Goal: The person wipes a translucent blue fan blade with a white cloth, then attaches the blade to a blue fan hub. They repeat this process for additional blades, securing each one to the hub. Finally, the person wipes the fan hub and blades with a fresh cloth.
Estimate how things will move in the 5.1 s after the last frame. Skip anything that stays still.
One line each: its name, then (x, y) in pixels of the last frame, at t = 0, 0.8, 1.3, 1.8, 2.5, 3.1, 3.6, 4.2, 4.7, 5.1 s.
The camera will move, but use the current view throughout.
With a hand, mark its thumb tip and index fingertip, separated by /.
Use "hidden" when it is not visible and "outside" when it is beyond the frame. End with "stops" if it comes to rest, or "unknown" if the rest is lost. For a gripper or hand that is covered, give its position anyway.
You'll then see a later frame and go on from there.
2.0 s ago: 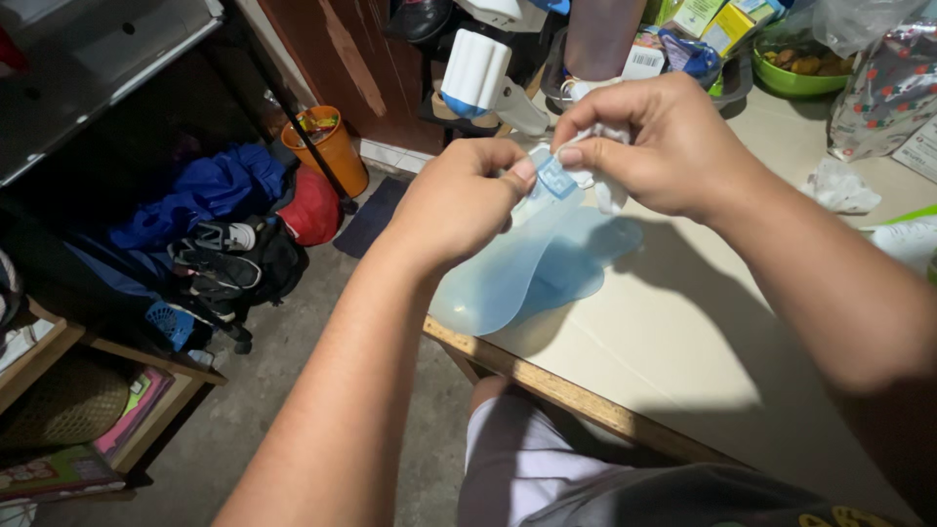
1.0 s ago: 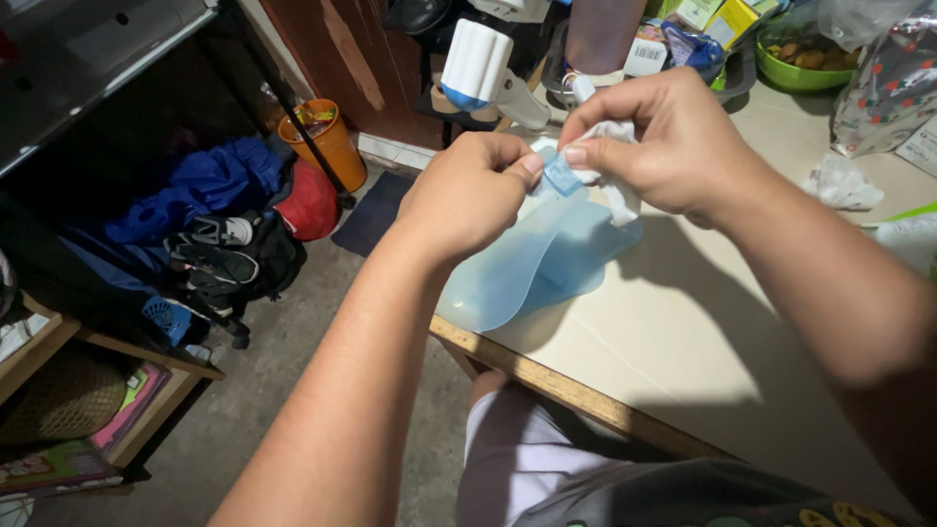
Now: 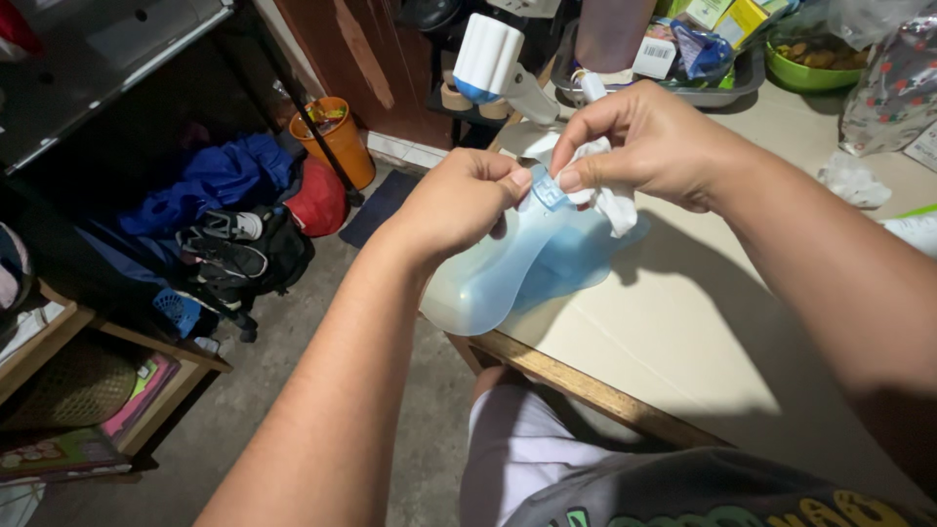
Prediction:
translucent blue fan blade: (492, 266) (507, 266) (554, 208) (515, 203) (529, 189) (493, 200) (464, 215) (467, 216) (476, 215) (478, 219)
white cloth: (608, 193) (604, 197) (529, 160) (513, 189) (629, 170) (531, 158) (475, 194) (478, 191) (489, 181) (483, 174)
left hand: (530, 178)/(528, 208) (539, 176)/(542, 203) (503, 147)/(526, 149) (490, 172)/(512, 181) (462, 144)/(552, 152) (441, 153)/(510, 148) (414, 156)/(505, 170) (403, 152)/(511, 161) (415, 147)/(523, 160) (421, 138)/(524, 162)
right hand: (566, 184)/(558, 174) (562, 168)/(563, 159) (552, 171)/(534, 143) (560, 241)/(511, 175) (572, 190)/(591, 193) (498, 184)/(504, 153) (471, 227)/(480, 167) (475, 229)/(481, 168) (478, 215)/(494, 162) (481, 200)/(485, 159)

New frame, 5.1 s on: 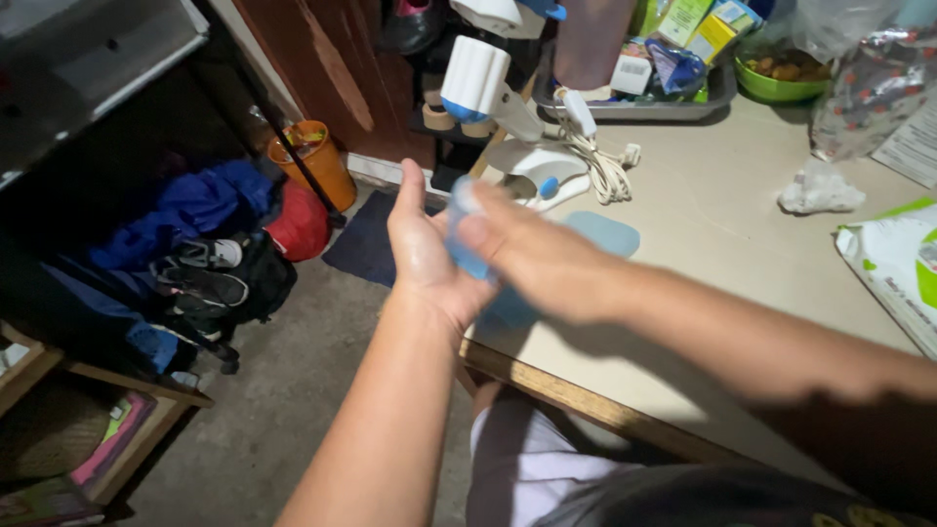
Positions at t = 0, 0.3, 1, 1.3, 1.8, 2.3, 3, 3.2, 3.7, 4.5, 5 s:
translucent blue fan blade: (464, 242) (488, 241) (467, 221) (492, 183) (484, 182) (529, 165) (491, 218) (501, 202) (485, 266) (490, 231) (498, 268)
white cloth: (467, 198) (492, 181) (479, 218) (513, 171) (591, 187) (500, 148) (546, 229) (590, 242) (470, 220) (536, 216) (512, 227)
left hand: (403, 164)/(506, 184) (410, 167)/(520, 173) (383, 176)/(494, 182) (466, 192)/(471, 202) (433, 185)/(441, 181) (572, 214)/(559, 198) (437, 189)/(445, 195) (438, 193)/(463, 192) (453, 218)/(455, 219) (425, 200)/(423, 190) (491, 254)/(469, 240)
right hand: (466, 224)/(468, 183) (466, 196)/(486, 162) (470, 251)/(462, 214) (525, 179)/(509, 171) (589, 122)/(578, 159) (510, 131)/(510, 171) (514, 203)/(508, 198) (523, 187)/(533, 195) (479, 220)/(449, 190) (511, 194)/(515, 194) (510, 218)/(507, 209)

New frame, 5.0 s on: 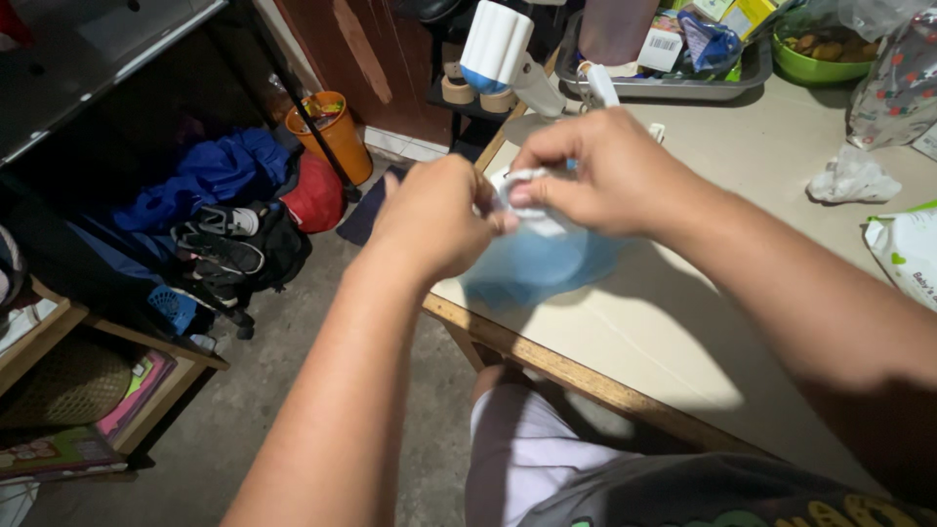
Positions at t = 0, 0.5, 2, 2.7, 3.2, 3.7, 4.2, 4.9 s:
translucent blue fan blade: (515, 243) (499, 172) (519, 199) (499, 164) (495, 159) (468, 147) (525, 150) (497, 225)
white cloth: (533, 202) (587, 199) (569, 159) (479, 166) (458, 209) (546, 157) (498, 148) (472, 190)
left hand: (509, 229)/(487, 214) (486, 177)/(476, 186) (444, 144)/(508, 151) (416, 145)/(477, 151) (415, 136)/(473, 138) (404, 172)/(436, 167) (541, 196)/(526, 206) (444, 146)/(503, 161)
right hand: (531, 191)/(528, 183) (559, 159)/(561, 159) (548, 159)/(553, 148) (467, 235)/(465, 161) (458, 256)/(450, 163) (565, 160)/(547, 140) (520, 166)/(506, 133) (507, 247)/(469, 157)

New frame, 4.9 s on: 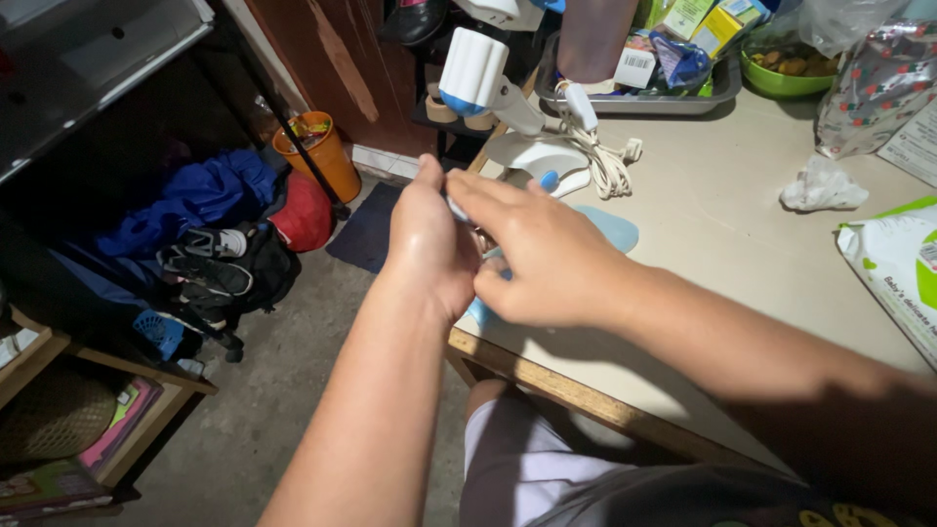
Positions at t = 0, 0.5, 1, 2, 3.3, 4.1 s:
translucent blue fan blade: (486, 242) (526, 179) (467, 201) (523, 158) (443, 200) (510, 184)
white cloth: (460, 209) (475, 192) (489, 176) (613, 123) (467, 170) (568, 140)
left hand: (431, 165)/(489, 178) (418, 135)/(474, 145) (397, 148)/(473, 174) (432, 153)/(462, 216) (390, 157)/(444, 165) (462, 124)/(521, 109)
right hand: (496, 264)/(456, 177) (494, 267)/(447, 151) (526, 220)/(489, 167) (572, 98)/(570, 117) (505, 221)/(463, 176) (523, 128)/(553, 110)

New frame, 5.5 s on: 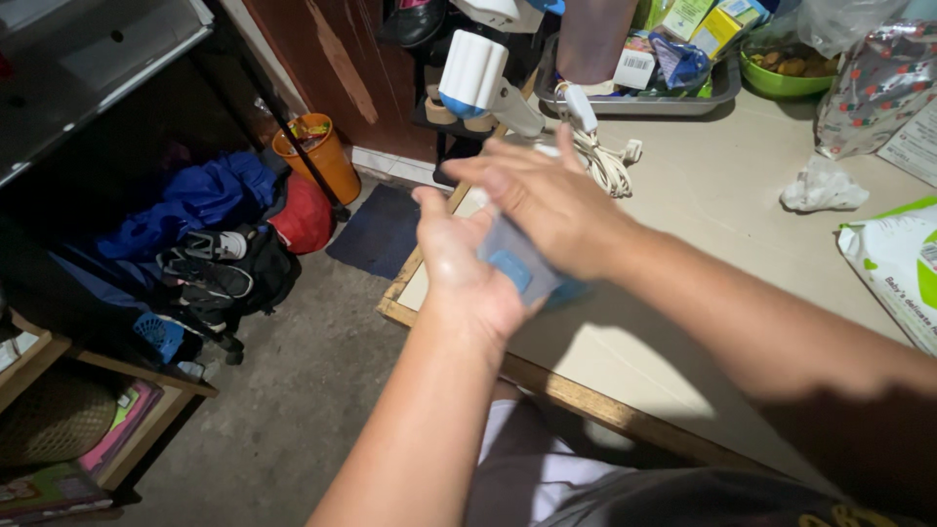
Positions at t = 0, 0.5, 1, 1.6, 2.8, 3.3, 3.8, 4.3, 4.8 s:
translucent blue fan blade: (512, 249) (506, 199) (542, 247) (489, 161) (479, 230) (490, 247) (546, 277) (517, 275) (532, 211)
white cloth: (476, 198) (445, 216) (480, 199) (520, 179) hidden hidden (575, 260) (547, 243) (568, 164)
left hand: (414, 190)/(543, 171) (396, 192)/(500, 168) (455, 149)/(577, 161) (462, 118)/(474, 114) (380, 123)/(510, 111) (430, 136)/(527, 141) (543, 233)/(566, 170) (508, 219)/(503, 209) (487, 208)/(495, 219)
right hand: (497, 173)/(453, 165) (470, 206)/(426, 169) (479, 133)/(497, 187) (516, 87)/(473, 119) (456, 151)/(470, 96) (467, 169)/(467, 117) (540, 133)/(513, 170) (553, 226)/(509, 205) (570, 160)/(570, 151)

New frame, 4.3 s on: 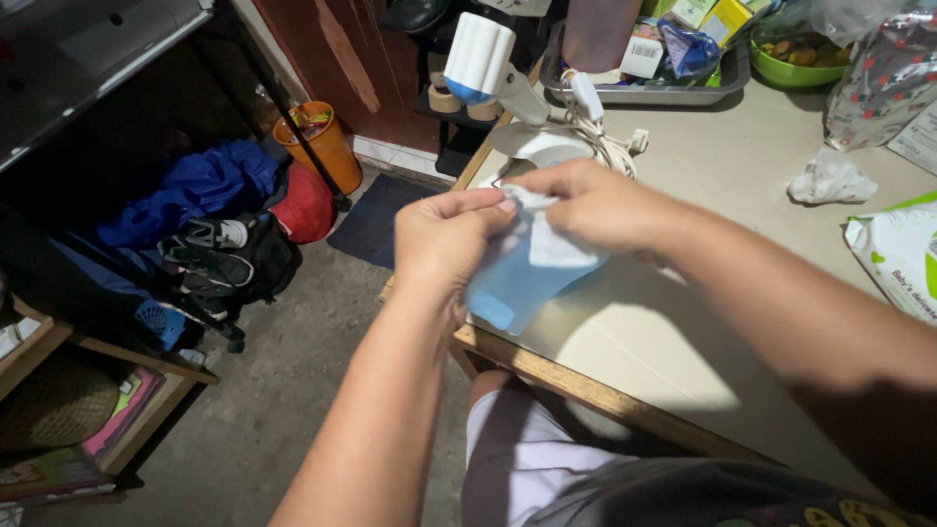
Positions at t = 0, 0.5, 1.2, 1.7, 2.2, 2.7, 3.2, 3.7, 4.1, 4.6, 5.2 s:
translucent blue fan blade: (520, 266) (536, 202) (533, 247) (509, 231) (470, 211) (508, 228) (503, 267) (480, 248) (466, 247) (435, 237) (433, 225)
white cloth: (550, 234) (572, 153) (509, 208) (498, 195) (508, 191) (527, 173) (482, 207) (486, 192) (467, 192) (434, 204) (441, 207)
left hand: (512, 209)/(507, 199) (491, 199)/(498, 209) (490, 220)/(482, 227) (434, 171)/(455, 207) (395, 197)/(427, 222) (457, 214)/(478, 252) (456, 205)/(474, 249) (417, 203)/(455, 238) (397, 221)/(446, 240) (360, 232)/(408, 234) (385, 244)/(422, 243)
right hand: (556, 217)/(512, 196) (575, 150)/(574, 141) (519, 198)/(505, 182) (493, 178)/(493, 188) (517, 170)/(512, 193) (517, 171)/(509, 170) (482, 201)/(490, 214) (483, 187)/(496, 198) (478, 171)/(498, 202) (455, 197)/(465, 225) (459, 197)/(446, 226)

